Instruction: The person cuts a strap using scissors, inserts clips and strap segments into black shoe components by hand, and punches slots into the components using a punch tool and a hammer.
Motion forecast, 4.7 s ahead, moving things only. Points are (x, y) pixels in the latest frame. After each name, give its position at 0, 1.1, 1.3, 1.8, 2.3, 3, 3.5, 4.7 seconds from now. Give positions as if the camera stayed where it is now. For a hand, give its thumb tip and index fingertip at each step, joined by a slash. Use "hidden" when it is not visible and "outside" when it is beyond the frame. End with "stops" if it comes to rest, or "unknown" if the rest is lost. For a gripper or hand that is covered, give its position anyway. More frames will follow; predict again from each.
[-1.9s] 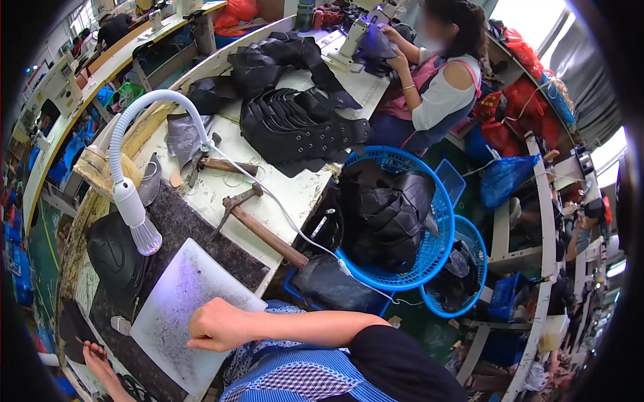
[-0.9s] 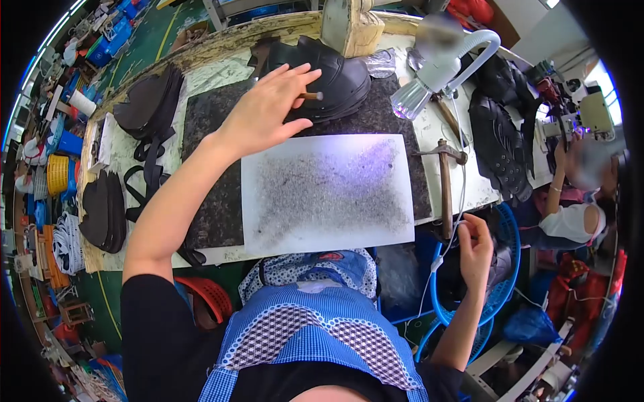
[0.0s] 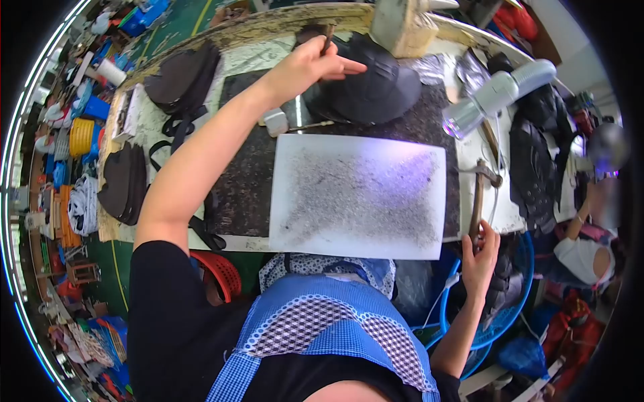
wooden-handled hammer: (478, 201) (512, 251) (463, 235) (448, 233) (449, 234) (449, 234) (451, 234) (466, 211)
dark flat-bladed slot punch: (327, 42) (396, 219) (385, 121) (405, 134) (406, 135) (405, 136) (405, 136) (413, 143)
black leather shoe upper: (367, 80) (400, 209) (393, 209) stops
left hand: (342, 60)/(332, 61) (378, 224)/(377, 218) (392, 114)/(381, 134) (408, 137)/(401, 145) (409, 141)/(401, 147) (410, 140)/(401, 146) (409, 141)/(399, 147) (409, 159)/(398, 150)
right hand: (468, 239)/(483, 222) (480, 283)/(481, 272) (453, 273)/(453, 271) (444, 263)/(446, 263) (446, 260)/(447, 262) (447, 262)/(448, 261) (446, 262)/(451, 263) (464, 248)/(469, 246)

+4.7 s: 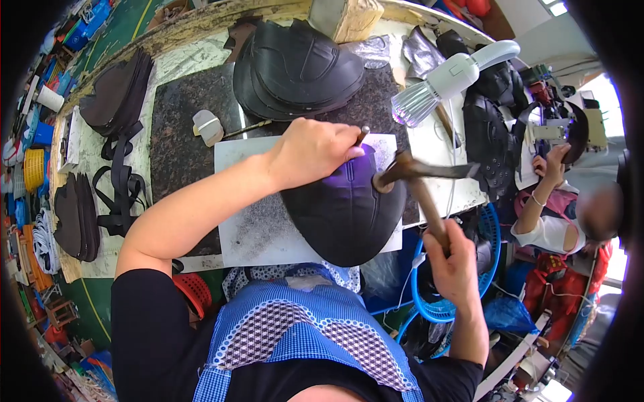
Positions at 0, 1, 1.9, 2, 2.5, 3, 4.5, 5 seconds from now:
wooden-handled hammer: (425, 199) (406, 214) (404, 219) (404, 218) (416, 213) (413, 217) (443, 210) (495, 211)
dark flat-bladed slot punch: (360, 138) (212, 91) (220, 92) (221, 92) (227, 93) stops
slim metal hole punch: (248, 129) (248, 129) (248, 129) (252, 127) (306, 105) (328, 138) (342, 137) (351, 142)
left hand: (358, 154)/(344, 145) (209, 90)/(195, 93) (236, 115)/(222, 109) (241, 132)/(234, 119) (290, 135)/(290, 123) (340, 141)/(336, 146) (353, 140)/(346, 144) (357, 154)/(349, 149)
right hand: (427, 239)/(432, 236) (407, 250)/(417, 254) (402, 250)/(411, 252) (404, 251)/(412, 253) (414, 249)/(420, 251) (412, 246)/(419, 247) (431, 242)/(432, 251) (454, 239)/(455, 244)

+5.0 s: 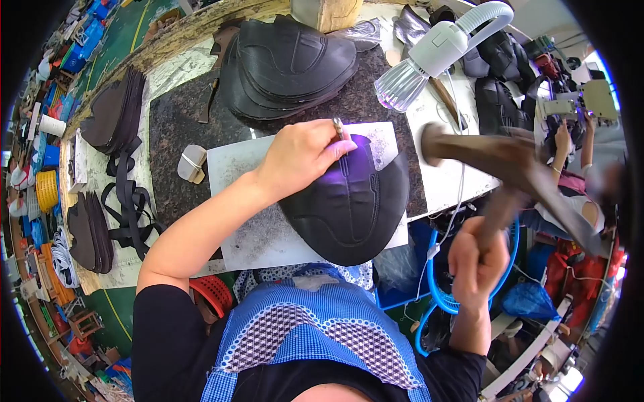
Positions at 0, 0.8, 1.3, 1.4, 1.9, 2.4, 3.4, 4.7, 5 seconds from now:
wooden-handled hammer: (505, 199) (487, 191) (478, 211) (477, 209) (458, 215) (413, 204) (425, 177) (484, 186) (487, 187)
slim metal hole punch: (341, 135) (133, 147) (289, 92) (283, 88) (341, 234) (315, 141) (340, 136) (242, 111) (239, 138)
black leather shoe upper: (348, 201) (208, 144) (165, 155) stops
black leather shoe upper: (296, 58) (296, 58) (306, 64) (308, 62) (342, 202) stops
left hand: (349, 146)/(340, 142) (161, 177)/(142, 169) (287, 113)/(278, 94) (284, 111)/(274, 98) (333, 244)/(319, 245) (320, 141)/(322, 144) (332, 150)/(328, 143) (241, 129)/(225, 125) (235, 136)/(222, 132)
right hand: (460, 234)/(461, 239) (461, 230)/(455, 236) (452, 246)/(447, 252) (453, 246)/(448, 252) (440, 251)/(438, 257) (412, 237)/(420, 241) (421, 214)/(432, 221) (461, 222)/(455, 228) (463, 225)/(456, 230)

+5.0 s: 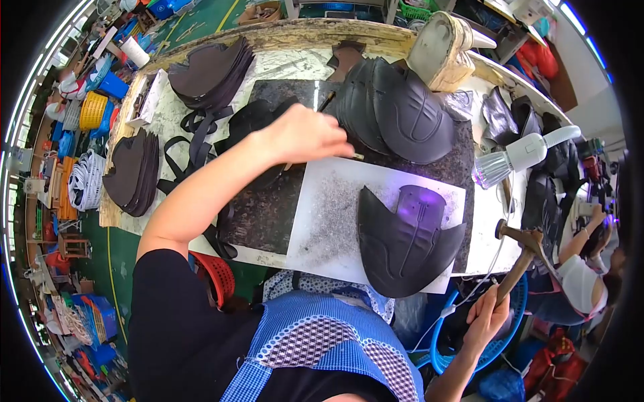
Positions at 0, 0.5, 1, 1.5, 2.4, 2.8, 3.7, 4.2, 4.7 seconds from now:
wooden-handled hammer: (520, 263) (458, 275) (456, 272) (456, 273) (457, 273) (456, 272) (542, 257) (532, 256) (525, 281)
dark flat-bladed slot punch: (326, 103) (309, 73) (432, 176) (433, 179) (434, 179) (434, 180) (399, 231) (243, 123) (422, 135)
black leather shoe upper: (411, 241) (411, 241) (411, 241) (411, 241) (411, 241) (411, 241) (413, 244) (269, 153) (267, 145)
black leather shoe upper: (413, 111) (413, 111) (413, 111) (413, 111) (413, 111) (413, 111) (413, 111) (413, 111) (427, 121)
left hand: (346, 152)/(332, 143) (308, 86)/(303, 81) (435, 182)/(430, 183) (435, 185)/(430, 182) (435, 187)/(431, 182) (434, 187)/(432, 182) (396, 232)/(391, 220) (243, 136)/(234, 123) (416, 148)/(408, 138)
right hand: (494, 288)/(487, 292) (449, 298)/(454, 302) (447, 295)/(452, 300) (445, 296)/(451, 295) (450, 293)/(454, 301) (451, 294)/(455, 300) (511, 281)/(501, 288) (504, 279)/(493, 290) (498, 301)/(488, 308)

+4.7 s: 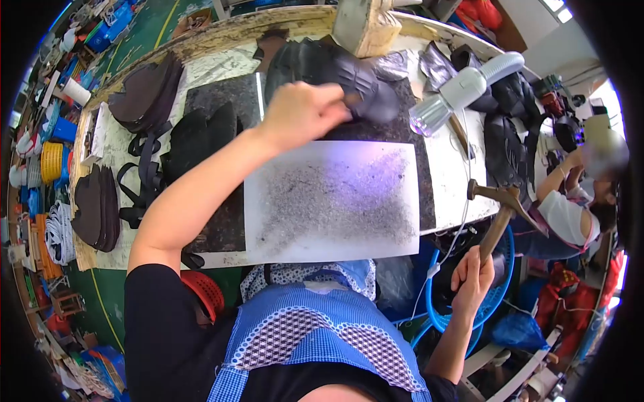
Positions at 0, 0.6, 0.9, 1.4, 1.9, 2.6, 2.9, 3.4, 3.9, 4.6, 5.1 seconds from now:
wooden-handled hammer: (501, 221) (448, 225) (469, 208) (433, 223) (459, 216) (431, 222) (428, 228) stops
dark flat-bladed slot punch: (347, 98) (335, 120) (358, 189) (380, 130) (361, 158) (356, 151) (359, 148) stops
black leather shoe upper: (354, 85) (360, 205) (382, 214) (389, 214) (387, 216) (366, 217) stops
left hand: (344, 113)/(334, 105) (343, 133)/(331, 136) (355, 205)/(345, 192) (385, 148)/(378, 155) (371, 167)/(365, 173) (363, 154)/(360, 155) (365, 150)/(362, 155) (369, 153)/(364, 156) (369, 153)/(364, 154) (368, 150)/(365, 156) (369, 157)/(363, 157)
right hand: (477, 248)/(469, 258) (437, 257)/(440, 265) (453, 238)/(450, 247) (429, 252)/(438, 257) (433, 244)/(436, 245) (425, 254)/(431, 263) (424, 254)/(431, 260) stops

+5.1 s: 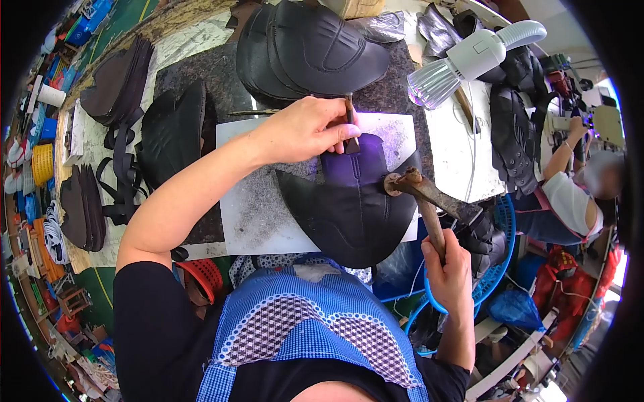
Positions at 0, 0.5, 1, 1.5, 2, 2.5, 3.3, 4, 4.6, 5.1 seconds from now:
wooden-handled hammer: (429, 213) (461, 178) (488, 203) (470, 199) (435, 205) (424, 205) (427, 193) (481, 191) (500, 184) (492, 189)
dark flat-bladed slot punch: (350, 124) (364, 131) (324, 107) (309, 101) stops
slim metal hole punch: (252, 113) (252, 113) (251, 114) (250, 115) (273, 99) (335, 128) (343, 129) (350, 131) (313, 213) (156, 118)
black leather shoe upper: (355, 203) (355, 203) (355, 203) (355, 203) (355, 203) (355, 203) (355, 203) (355, 203) (358, 202) (168, 144)
left hand: (358, 133)/(352, 132) (364, 151)/(351, 136) (306, 121)/(296, 108) (255, 121)/(250, 112) (266, 120)/(260, 114) (342, 128)/(337, 133) (352, 154)/(344, 143) (358, 140)/(347, 136) (309, 218)/(292, 213) (161, 134)/(150, 128)
right hand: (424, 247)/(430, 245) (443, 223)/(451, 230) (468, 236)/(459, 246) (452, 235)/(448, 245) (430, 240)/(436, 245) (421, 235)/(429, 239) (426, 222)/(432, 230) (459, 232)/(459, 234) (474, 218)/(463, 235) (469, 221)/(458, 238)

